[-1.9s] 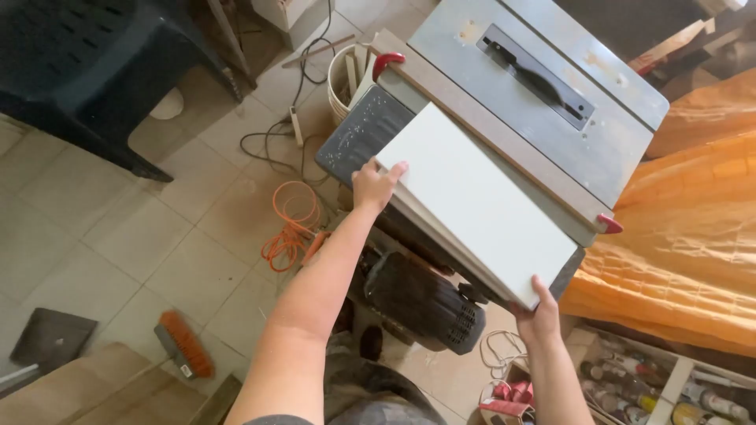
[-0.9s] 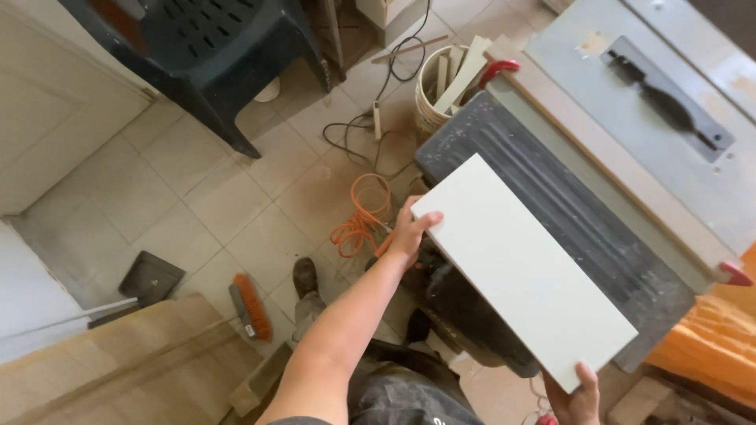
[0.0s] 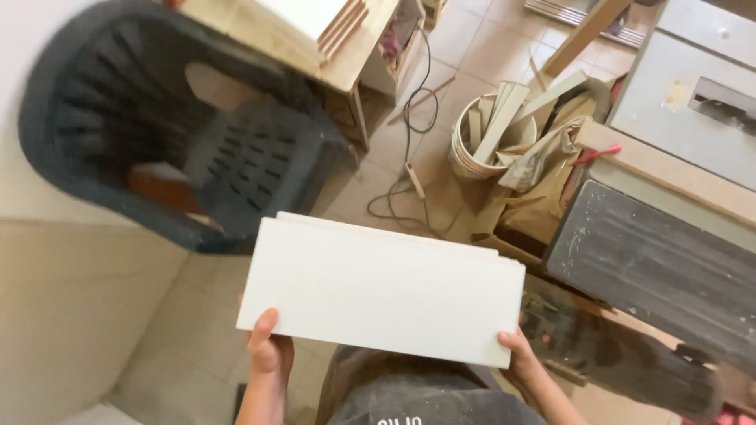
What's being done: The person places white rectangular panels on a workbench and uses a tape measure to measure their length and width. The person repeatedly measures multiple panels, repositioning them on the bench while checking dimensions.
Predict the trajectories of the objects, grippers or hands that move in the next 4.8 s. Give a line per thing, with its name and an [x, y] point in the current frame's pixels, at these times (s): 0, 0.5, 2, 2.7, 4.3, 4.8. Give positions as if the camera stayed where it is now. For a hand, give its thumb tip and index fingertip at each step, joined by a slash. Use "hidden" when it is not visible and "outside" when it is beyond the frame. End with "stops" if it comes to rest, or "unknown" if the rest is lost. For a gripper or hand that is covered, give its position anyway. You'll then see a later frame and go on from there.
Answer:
white rectangular panel: [384, 290] [270, 38] outside outside outside outside
left hand: [272, 308]/[264, 285] [160, 24]/[163, 8] outside outside [465, 69]/[457, 98] unknown
right hand: [496, 333]/[477, 302] [403, 92]/[402, 90] outside outside outside outside

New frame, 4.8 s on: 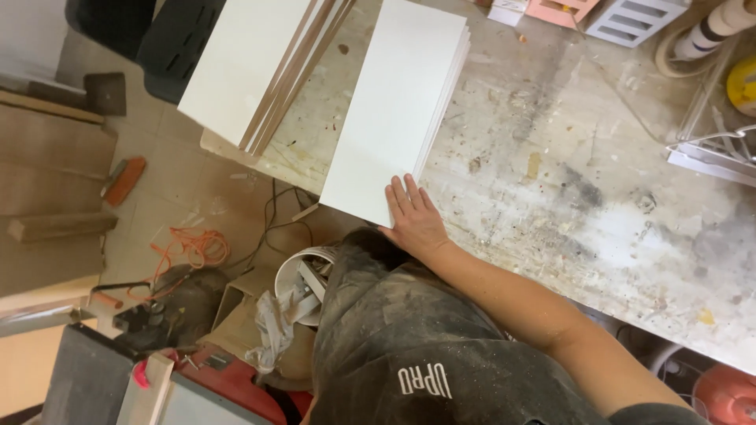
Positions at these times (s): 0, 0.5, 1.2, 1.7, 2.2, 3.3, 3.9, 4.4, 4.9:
green tape measure: hidden hidden hidden hidden hidden [307, 173] [315, 199] [350, 179] [364, 153]
right hand: [379, 227]/[386, 187] [383, 229]/[383, 186] [389, 232]/[388, 188] [389, 235]/[390, 187] [393, 232]/[393, 187] [299, 195]/[320, 156] [331, 195]/[333, 193] [383, 190]/[379, 128] [375, 204]/[378, 140]

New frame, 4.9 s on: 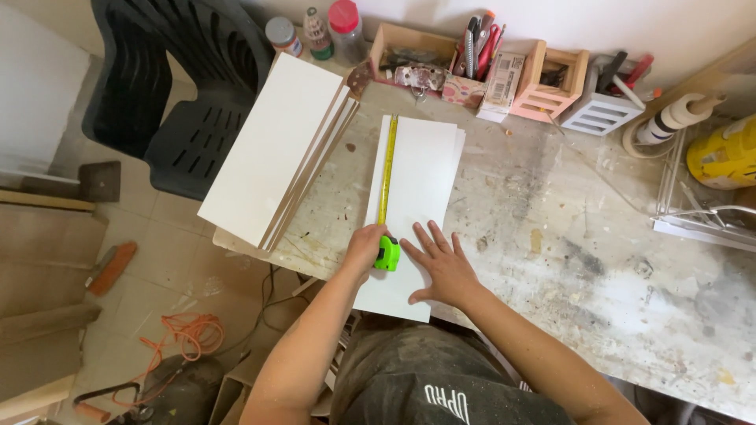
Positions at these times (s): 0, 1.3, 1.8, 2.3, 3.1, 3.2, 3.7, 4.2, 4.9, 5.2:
white rectangular panel: [408, 215] [408, 215] [417, 216] [542, 247] [561, 254] [562, 252] [518, 217] stops
white rectangular panel: hidden hidden hidden [412, 211] [412, 211] [412, 211] [412, 211] [420, 208] [652, 350] [621, 321]
green tape measure: [386, 253] [369, 357] [366, 316] [374, 321] [368, 349] [369, 348] [368, 348] [367, 321] [405, 313] [410, 315]
left hand: [386, 232]/[390, 238] [366, 322]/[377, 330] [361, 287]/[371, 290] [372, 287]/[383, 294] [365, 314]/[374, 320] [368, 316]/[378, 322] [368, 314]/[379, 321] [368, 288]/[379, 294] [411, 279]/[419, 293] [416, 280]/[424, 294]
right hand: [404, 306]/[400, 242] [403, 307]/[401, 247] [412, 277]/[448, 252] [567, 303]/[551, 307] [576, 304]/[575, 321] [571, 304]/[585, 313] [417, 280]/[440, 267] [437, 264]/[449, 262] [671, 422]/outside [646, 384]/[634, 392]

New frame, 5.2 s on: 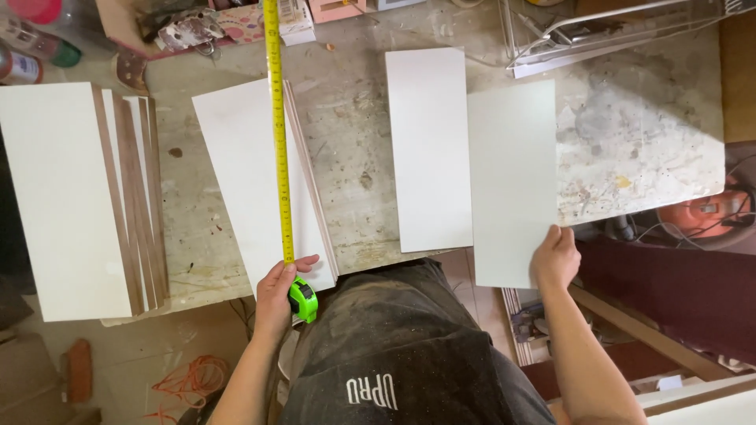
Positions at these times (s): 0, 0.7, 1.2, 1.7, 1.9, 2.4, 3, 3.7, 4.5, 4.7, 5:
white rectangular panel: [514, 184] [459, 137] [450, 132] [450, 132] [450, 132] [450, 132] [450, 132] hidden hidden hidden hidden
white rectangular panel: [260, 189] [260, 189] [260, 189] [260, 189] [260, 189] [263, 187] [344, 173] [458, 135] [444, 136] stops
green tape measure: [302, 300] [290, 316] [296, 347] [303, 337] [301, 336] [291, 336] [296, 314] [292, 343] [315, 333] [315, 333] [309, 335]
left hand: [291, 264]/[309, 271] [271, 286]/[289, 288] [278, 317]/[293, 321] [285, 308]/[299, 311] [283, 308]/[298, 311] [267, 312]/[280, 309] [285, 281]/[300, 284] [276, 311]/[290, 317] [300, 304]/[315, 306] [300, 303]/[315, 305] [292, 307]/[306, 309]
right hand: [554, 228]/[549, 238] [496, 176]/[494, 186] [342, 257]/[340, 226] [323, 292]/[285, 262] [324, 292]/[289, 262] [303, 275]/[312, 210] [402, 209]/[405, 215] [482, 196]/[502, 196] [326, 294]/[288, 257] [329, 292]/[290, 256] [314, 295]/[293, 240]

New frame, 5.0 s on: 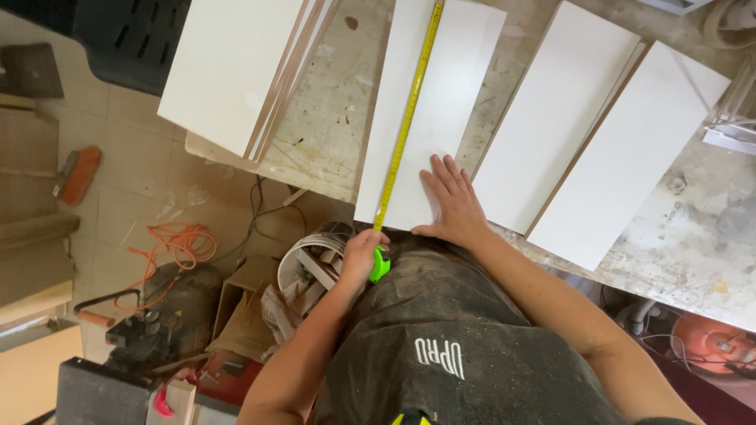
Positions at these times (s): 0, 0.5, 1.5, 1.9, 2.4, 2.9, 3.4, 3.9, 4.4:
white rectangular panel: [430, 112] [427, 116] [628, 176] [635, 167] stops
white rectangular panel: hidden hidden [428, 117] [428, 117] [428, 117] [428, 117] [428, 117] [425, 115] [562, 162]
green tape measure: [378, 264] [380, 243] [374, 244] [365, 260] [384, 258] [390, 255] [380, 254] [377, 232] [395, 238]
left hand: [376, 231]/[386, 240] [379, 209]/[391, 216] [371, 209]/[384, 217] [362, 227]/[375, 235] [383, 228]/[394, 236] [388, 225]/[399, 234] [372, 218]/[382, 226] [372, 196]/[385, 205] [399, 202]/[410, 216]
right hand: [412, 232]/[422, 172] [441, 189]/[456, 185] [631, 247]/[613, 251] [593, 224]/[622, 217] [426, 234]/[418, 181] [422, 230]/[413, 180] [422, 207]/[442, 161] [437, 176]/[461, 163] [586, 220]/[578, 217]

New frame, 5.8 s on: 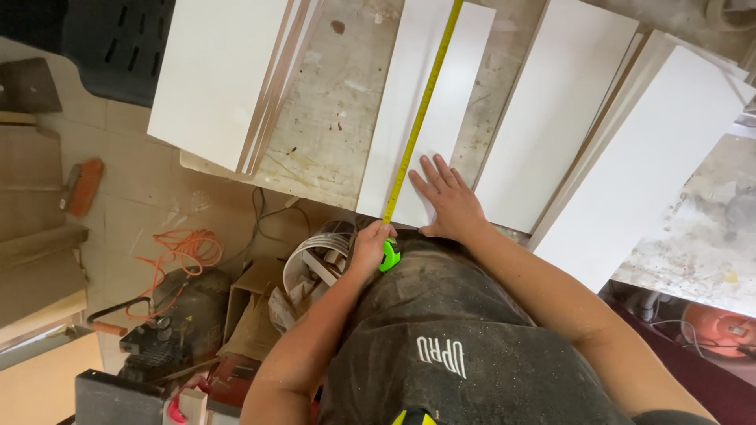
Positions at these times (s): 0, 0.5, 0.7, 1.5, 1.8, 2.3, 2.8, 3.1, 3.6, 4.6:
white rectangular panel: [425, 112] [425, 112] [425, 112] [425, 112] [425, 112] [425, 112] [425, 112] [425, 112] [426, 115] [650, 180]
green tape measure: [389, 255] [389, 256] [390, 256] [388, 255] [388, 255] [388, 254] [388, 254] [387, 254] [374, 208] [395, 227]
left hand: [385, 224]/[395, 235] [383, 224]/[395, 235] [384, 225]/[396, 234] [383, 224]/[394, 234] [382, 224]/[394, 234] [383, 224]/[394, 234] [383, 225]/[394, 234] [382, 224]/[394, 234] [365, 174]/[374, 175] [394, 187]/[407, 203]
right hand: [422, 232]/[410, 174] [422, 232]/[410, 174] [422, 233]/[410, 175] [423, 233]/[410, 175] [423, 233]/[410, 175] [423, 233]/[410, 175] [422, 233]/[410, 175] [423, 234]/[410, 175] [419, 208]/[460, 158] [665, 235]/[651, 239]

